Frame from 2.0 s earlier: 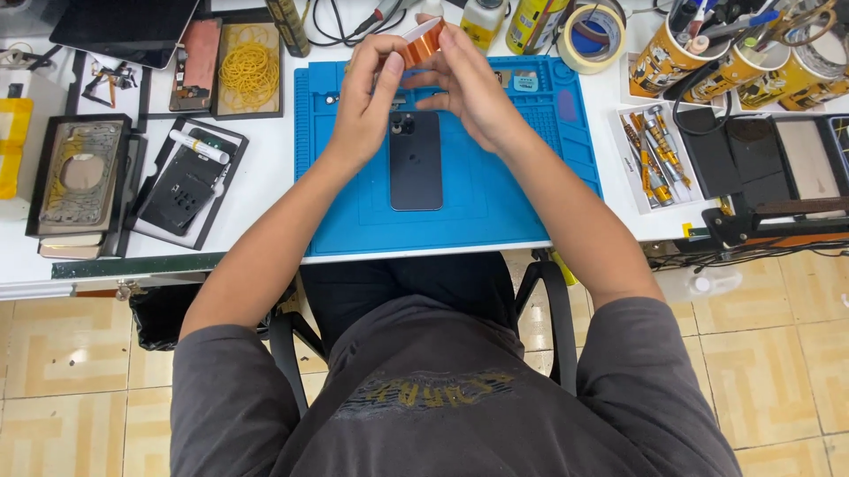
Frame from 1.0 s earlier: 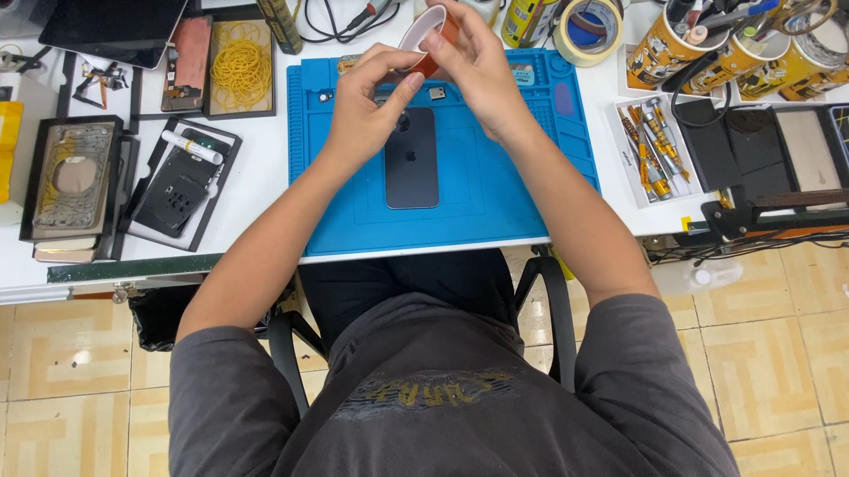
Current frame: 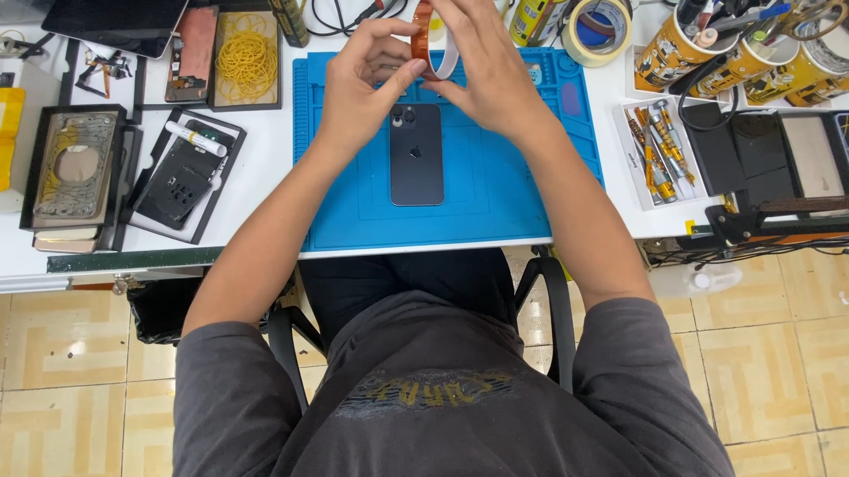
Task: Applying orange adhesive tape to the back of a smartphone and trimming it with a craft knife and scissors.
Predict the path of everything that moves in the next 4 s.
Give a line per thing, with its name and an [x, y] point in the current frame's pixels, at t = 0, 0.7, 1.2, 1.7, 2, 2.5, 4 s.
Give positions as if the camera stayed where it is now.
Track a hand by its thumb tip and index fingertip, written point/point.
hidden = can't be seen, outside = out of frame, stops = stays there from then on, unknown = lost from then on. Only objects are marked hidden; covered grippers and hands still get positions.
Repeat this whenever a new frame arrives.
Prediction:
orange tape roll: [435, 40] [434, 40] [424, 66] [446, 77] [463, 79] [427, 79] [402, 69]
left hand: [421, 63]/[416, 30] [415, 57]/[412, 35] [408, 56]/[411, 32] [415, 56]/[423, 42] [429, 84]/[428, 73] [397, 49]/[396, 48] [362, 20]/[368, 21]
right hand: [417, 75]/outside [418, 71]/[426, 1] [423, 100]/[405, 22] [449, 55]/[428, 7] [464, 47]/[443, 0] [443, 67]/[415, 45] [418, 78]/[413, 115]

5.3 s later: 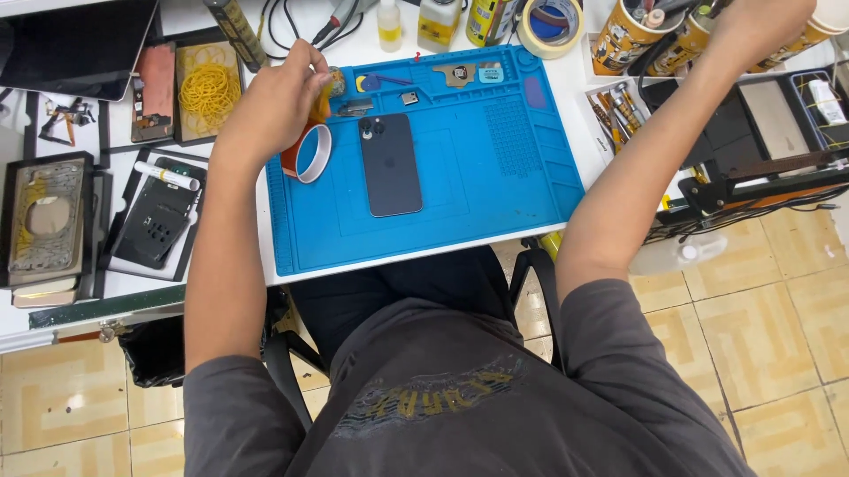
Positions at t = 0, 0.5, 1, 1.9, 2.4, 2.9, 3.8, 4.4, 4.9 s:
orange tape roll: [306, 152] [310, 148] [310, 146] [337, 298] [385, 277] [445, 206] [430, 172] [433, 166] [428, 161]
dark smartphone: [390, 166] [390, 166] [390, 166] [393, 164] [394, 191] stops
brass-handled scissors: hidden hidden [490, 35] [515, 134] stops
left hand: [324, 76]/[322, 72] [315, 59]/[311, 55] [307, 49]/[306, 47] [242, 213]/[257, 208] [296, 237]/[304, 222] [361, 181]/[362, 183] [338, 175]/[327, 180] [384, 205]/[348, 178] [408, 218]/[363, 177]

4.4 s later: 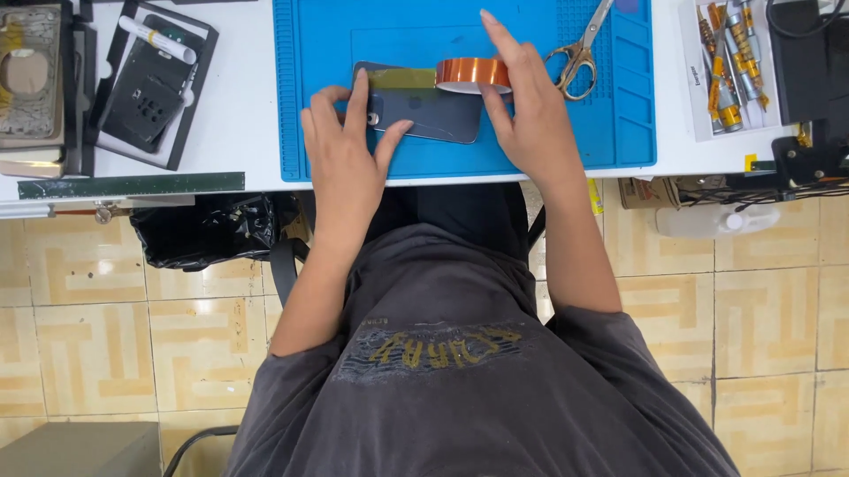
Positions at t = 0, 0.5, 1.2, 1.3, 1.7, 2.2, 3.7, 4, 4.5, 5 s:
orange tape roll: [474, 76] [469, 67] [509, 79] [515, 81] [527, 86] [519, 86] [499, 64] stops
dark smartphone: [418, 102] [418, 102] [418, 102] [418, 102] [418, 102] [418, 102] [426, 116] [423, 115] [416, 116] [415, 120]
yellow-handled craft knife: hidden hidden hidden hidden hidden hidden hidden hidden [576, 198] [497, 166]
left hand: [405, 118]/[364, 76] [432, 139]/[383, 77] [423, 137]/[393, 75] [421, 136]/[394, 74] [421, 137]/[395, 75] [429, 141]/[411, 72] [463, 140]/[473, 83] [455, 144]/[467, 83] [451, 145]/[460, 95] [444, 143]/[439, 94]
right hand: [480, 84]/[491, 22] [483, 79]/[490, 23] [540, 75]/[521, 37] [545, 80]/[523, 44] [558, 74]/[528, 45] [542, 84]/[541, 44] [737, 48]/[753, 44] [783, 46]/[778, 38] [605, 205]/[563, 167] [486, 157]/[483, 130]

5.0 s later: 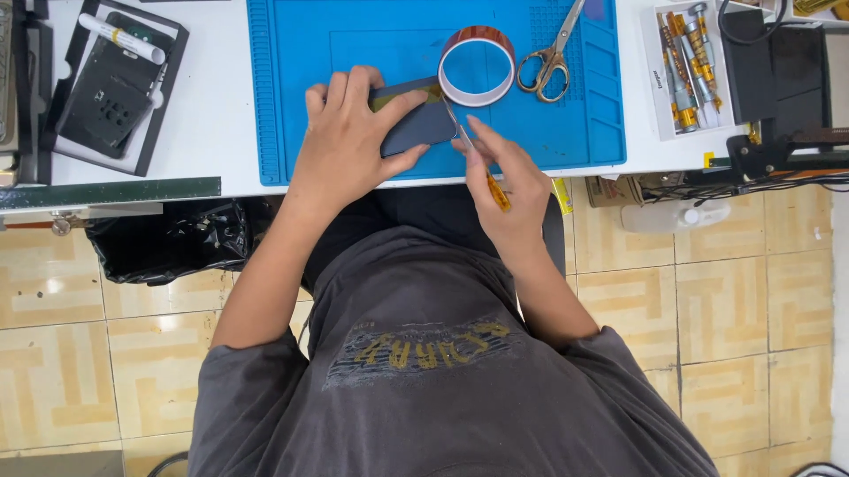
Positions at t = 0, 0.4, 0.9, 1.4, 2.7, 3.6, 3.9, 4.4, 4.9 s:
orange tape roll: [476, 66] [476, 66] [476, 66] [476, 66] [517, 63] [479, 102] [481, 92] [451, 107] [451, 100]
yellow-handled craft knife: [480, 162] [461, 143] [462, 149] [486, 170] [599, 74] [580, 103] [575, 102] [525, 85] [516, 91]
left hand: [426, 140]/[419, 92] [423, 137]/[415, 87] [424, 138]/[413, 88] [423, 140]/[413, 89] [432, 87]/[453, 75] [439, 107]/[445, 108] [393, 122]/[399, 126] [364, 129]/[363, 133] [373, 126]/[366, 134]
right hand: [469, 153]/[466, 127] [448, 134]/[442, 112] [449, 139]/[444, 114] [485, 162]/[474, 137] [561, 52]/[578, 22] [520, 79]/[542, 57] [508, 74]/[523, 59] [466, 101]/[465, 79] [461, 95]/[456, 78]

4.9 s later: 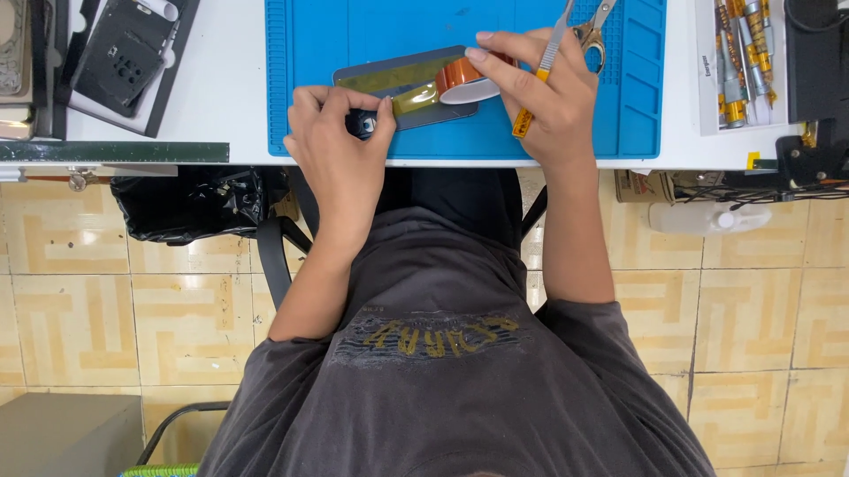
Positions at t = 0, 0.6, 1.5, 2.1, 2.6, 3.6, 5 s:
orange tape roll: [474, 78] [472, 77] [471, 76] [459, 79] [461, 80] [512, 56] [521, 63]
yellow-handled craft knife: [544, 72] [547, 67] [545, 62] [529, 62] [524, 54] [572, 47] [571, 61]
left hand: [386, 101]/[379, 110] [372, 102]/[353, 75] [388, 94]/[380, 108] [370, 102]/[335, 63] [442, 165]/[396, 99] [440, 161]/[396, 97] [452, 167]/[426, 100]
right hand: [483, 72]/[478, 52] [487, 71]/[486, 42] [491, 62]/[487, 36] [479, 66]/[473, 39] [482, 77]/[482, 23] [529, 37]/outside [527, 52]/[559, 1]

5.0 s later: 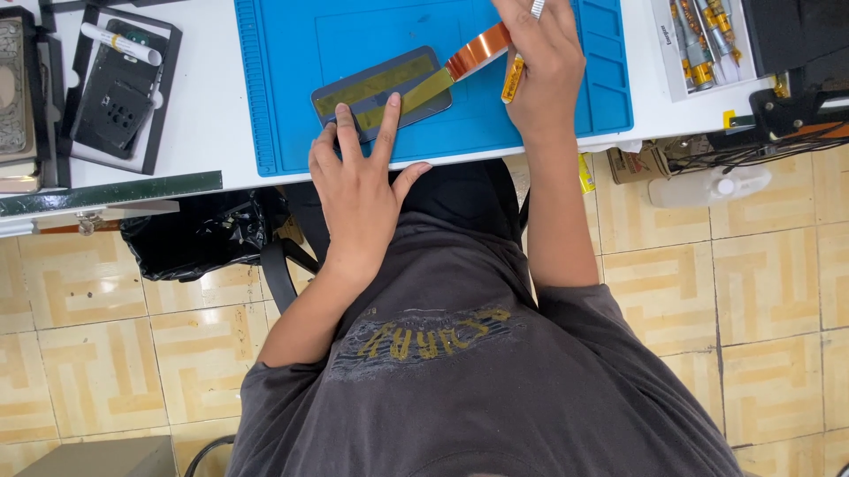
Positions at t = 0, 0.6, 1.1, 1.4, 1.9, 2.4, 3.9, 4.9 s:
orange tape roll: [480, 52] [480, 57] [473, 61] [473, 61] [473, 61] [473, 61] [473, 61] outside
yellow-handled craft knife: [525, 42] [528, 35] [536, 166] [506, 164] [491, 154] [486, 152] [549, 180] [480, 53]
left hand: [430, 160]/[393, 98] [461, 146]/[417, 98] [468, 150]/[437, 93] [466, 145]/[438, 92] [466, 151]/[433, 85] [458, 149]/[425, 89] stops
right hand: [485, 41]/outside [507, 45]/outside [576, 183]/[526, 122] [488, 143]/[483, 132] [476, 139]/[466, 126] [467, 135]/[461, 122] [544, 161]/[509, 145] [463, 50]/[445, 36]

